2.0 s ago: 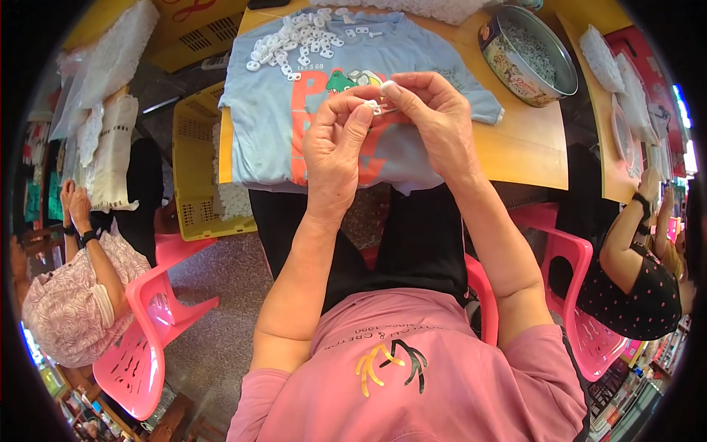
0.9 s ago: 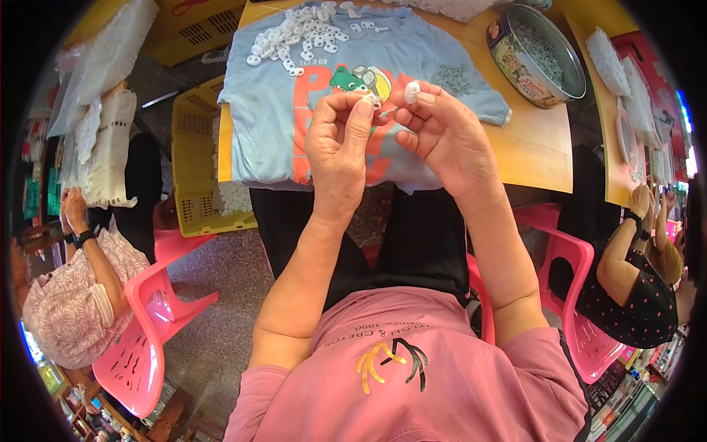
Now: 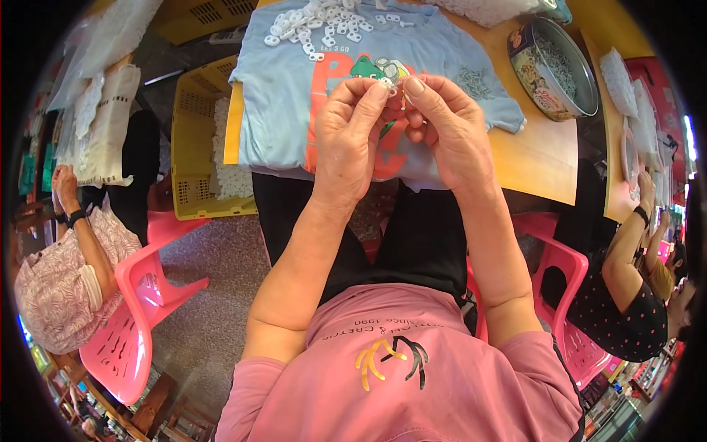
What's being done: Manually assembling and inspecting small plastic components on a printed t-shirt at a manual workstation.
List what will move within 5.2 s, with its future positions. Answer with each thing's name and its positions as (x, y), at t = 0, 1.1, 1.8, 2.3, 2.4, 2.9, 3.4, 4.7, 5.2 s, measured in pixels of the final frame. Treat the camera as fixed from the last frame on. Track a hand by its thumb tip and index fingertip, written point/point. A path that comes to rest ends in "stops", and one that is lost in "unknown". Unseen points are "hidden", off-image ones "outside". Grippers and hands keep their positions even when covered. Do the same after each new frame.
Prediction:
white plastic clip half: (388, 85) (397, 91) (397, 92) (396, 91) (395, 91) (396, 91) (398, 90) (389, 101) (399, 123)
white plastic clip half: (405, 84) (429, 86) (419, 84) (417, 84) (416, 84) (416, 84) (407, 85) (394, 91) (397, 111)
left hand: (377, 85)/(383, 85) (388, 92)/(394, 93) (390, 94)/(397, 90) (390, 94)/(397, 90) (389, 94)/(394, 90) (392, 92)/(393, 93) (394, 92)/(395, 93) (388, 110)/(377, 96) (406, 132)/(402, 78)
right hand: (415, 81)/(401, 81) (437, 89)/(424, 68) (432, 87)/(425, 75) (428, 89)/(424, 73) (426, 89)/(423, 73) (424, 89)/(425, 73) (416, 91)/(416, 75) (413, 90)/(396, 82) (417, 106)/(396, 100)

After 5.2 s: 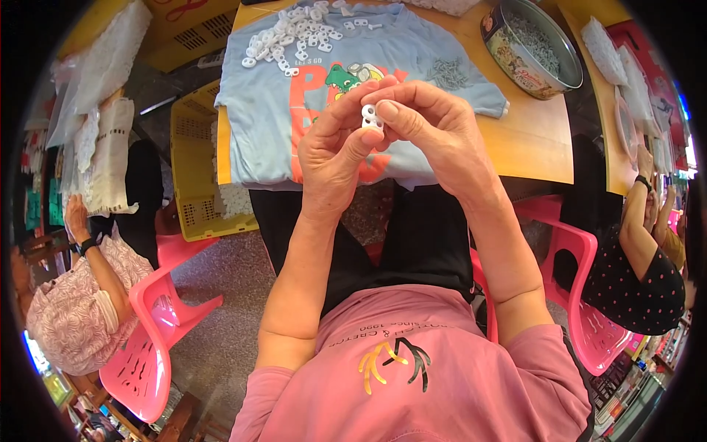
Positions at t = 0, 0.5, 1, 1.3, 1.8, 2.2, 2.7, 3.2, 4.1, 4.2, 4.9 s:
white plastic clip half: (372, 124) (374, 130) (271, 75) hidden hidden hidden hidden hidden hidden hidden hidden
white plastic clip half: (369, 113) (370, 119) (267, 69) hidden hidden hidden hidden hidden hidden hidden hidden
white plastic clip half: (302, 55) (302, 55) (302, 55) (302, 55) (333, 63) (362, 72) (374, 95) (382, 99) (376, 106) (375, 107) (380, 113)
left hand: (379, 132)/(370, 80) (381, 135)/(374, 96) (394, 123)/(359, 68) (383, 113)/(363, 68) (376, 111)/(369, 74) (358, 99)/(354, 83) (367, 104)/(363, 94) (378, 116)/(373, 98) (362, 101)/(374, 99) (361, 102)/(374, 100) (373, 116)/(376, 112)
right hand: (385, 105)/(368, 103) (385, 119)/(372, 114) (278, 59)/(275, 56) (281, 18)/(282, 14) (320, 53)/(318, 44) (370, 62)/(371, 76) (392, 86)/(380, 100) (395, 92)/(385, 101) (391, 109)/(380, 91) (389, 109)/(380, 91) (413, 117)/(416, 107)

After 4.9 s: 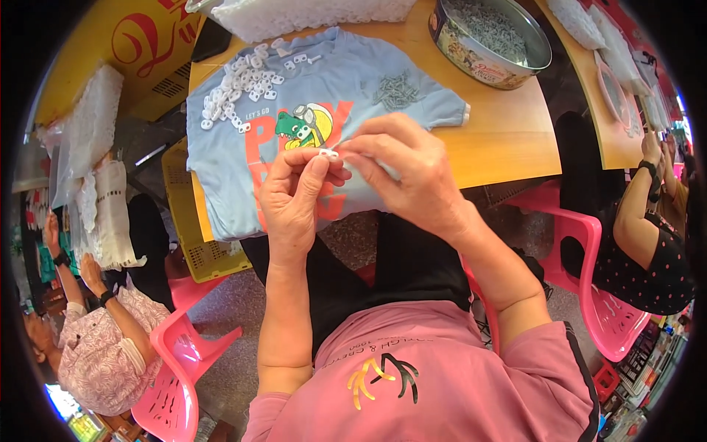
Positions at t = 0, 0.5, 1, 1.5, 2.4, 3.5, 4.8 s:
small metal spring: hidden hidden hidden hidden (371, 123) (339, 137) (337, 139)
right hand: (361, 151)/(361, 142) (412, 123)/(407, 111) (409, 119)/(406, 110) (394, 118)/(398, 111) (379, 125)/(379, 120) (343, 124)/(346, 138) (336, 129)/(341, 124)

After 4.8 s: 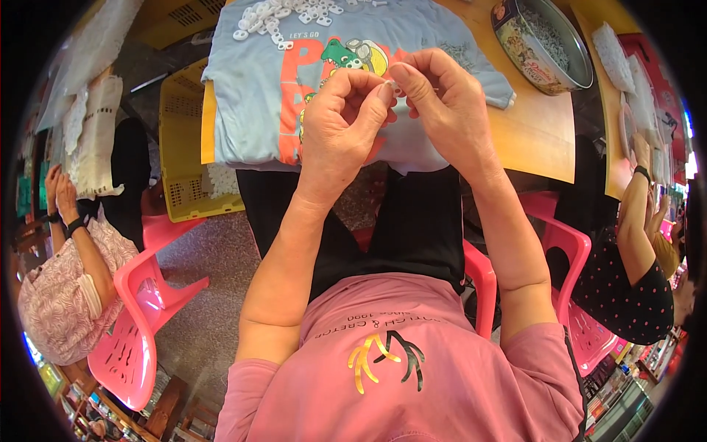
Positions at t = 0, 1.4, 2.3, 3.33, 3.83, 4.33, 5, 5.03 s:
right hand: (396, 68)/(396, 68) (389, 69)/(398, 77) (401, 88)/(399, 85) (401, 80)/(412, 85) (397, 85)/(404, 85) (412, 84)/(414, 82) (408, 88)/(414, 87) (408, 89)/(414, 88)

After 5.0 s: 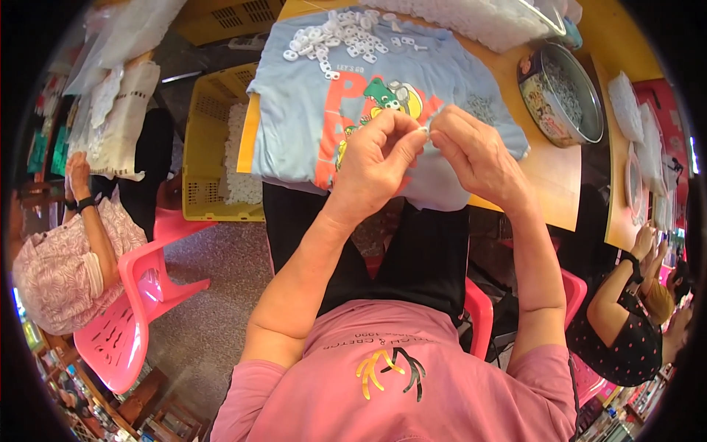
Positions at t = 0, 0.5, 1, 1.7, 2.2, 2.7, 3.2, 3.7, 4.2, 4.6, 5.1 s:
white plastic clip half: (424, 130) (425, 134) (418, 123) (423, 135) (413, 126) (409, 125) (396, 116) (406, 118) stops
white plastic clip half: hidden hidden hidden hidden hidden (391, 29) (434, 98) (428, 101) (423, 106) stops
left hand: (422, 135)/(417, 140) (423, 139)/(417, 143) (418, 127)/(413, 135) (422, 140)/(415, 144) (409, 128)/(410, 131) (408, 129)/(407, 129) (395, 120)/(394, 121) (405, 122)/(401, 126) stops
right hand: (437, 136)/(442, 136) (437, 141)/(442, 141) (439, 132)/(442, 134) (431, 143)/(442, 143) (382, 31)/(377, 31) (396, 30)/(390, 24) (451, 96)/(426, 92) (441, 103)/(429, 97) (438, 109)/(428, 99) (438, 107)/(424, 97) (434, 112)/(426, 98)

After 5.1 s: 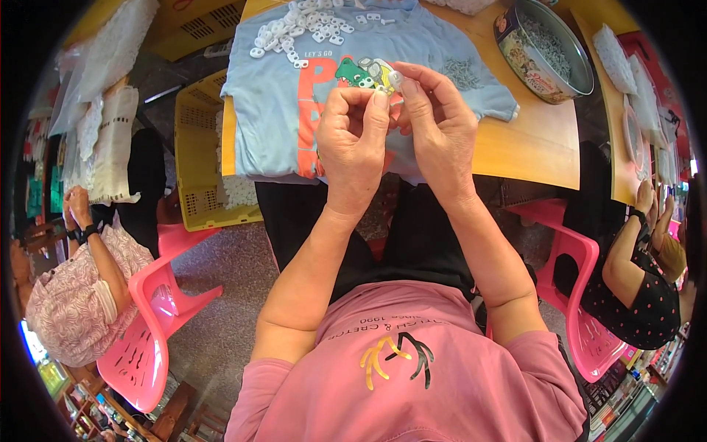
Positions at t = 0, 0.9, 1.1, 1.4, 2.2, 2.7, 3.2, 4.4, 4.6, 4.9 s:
white plastic clip half: (381, 90) (384, 91) (381, 92) (379, 92) (381, 94) (368, 116) (372, 135) hidden hidden hidden
white plastic clip half: (395, 78) (390, 83) (386, 84) (385, 85) (387, 85) (366, 105) (369, 124) hidden hidden hidden
left hand: (382, 96)/(378, 101) (384, 96)/(380, 101) (383, 98)/(379, 102) (382, 96)/(379, 102) (380, 98)/(381, 97) (384, 131)/(379, 63) (392, 145)/(393, 95) (405, 117)/(414, 110) (403, 115)/(414, 109) (393, 112)/(401, 105)
right hand: (410, 82)/(400, 69) (403, 91)/(393, 75) (403, 90)/(390, 76) (397, 94)/(387, 79) (401, 88)/(387, 74) (390, 98)/(366, 92) (386, 121)/(369, 120) (311, 63)/(318, 57) (318, 60)/(319, 51) (376, 49)/(370, 44)

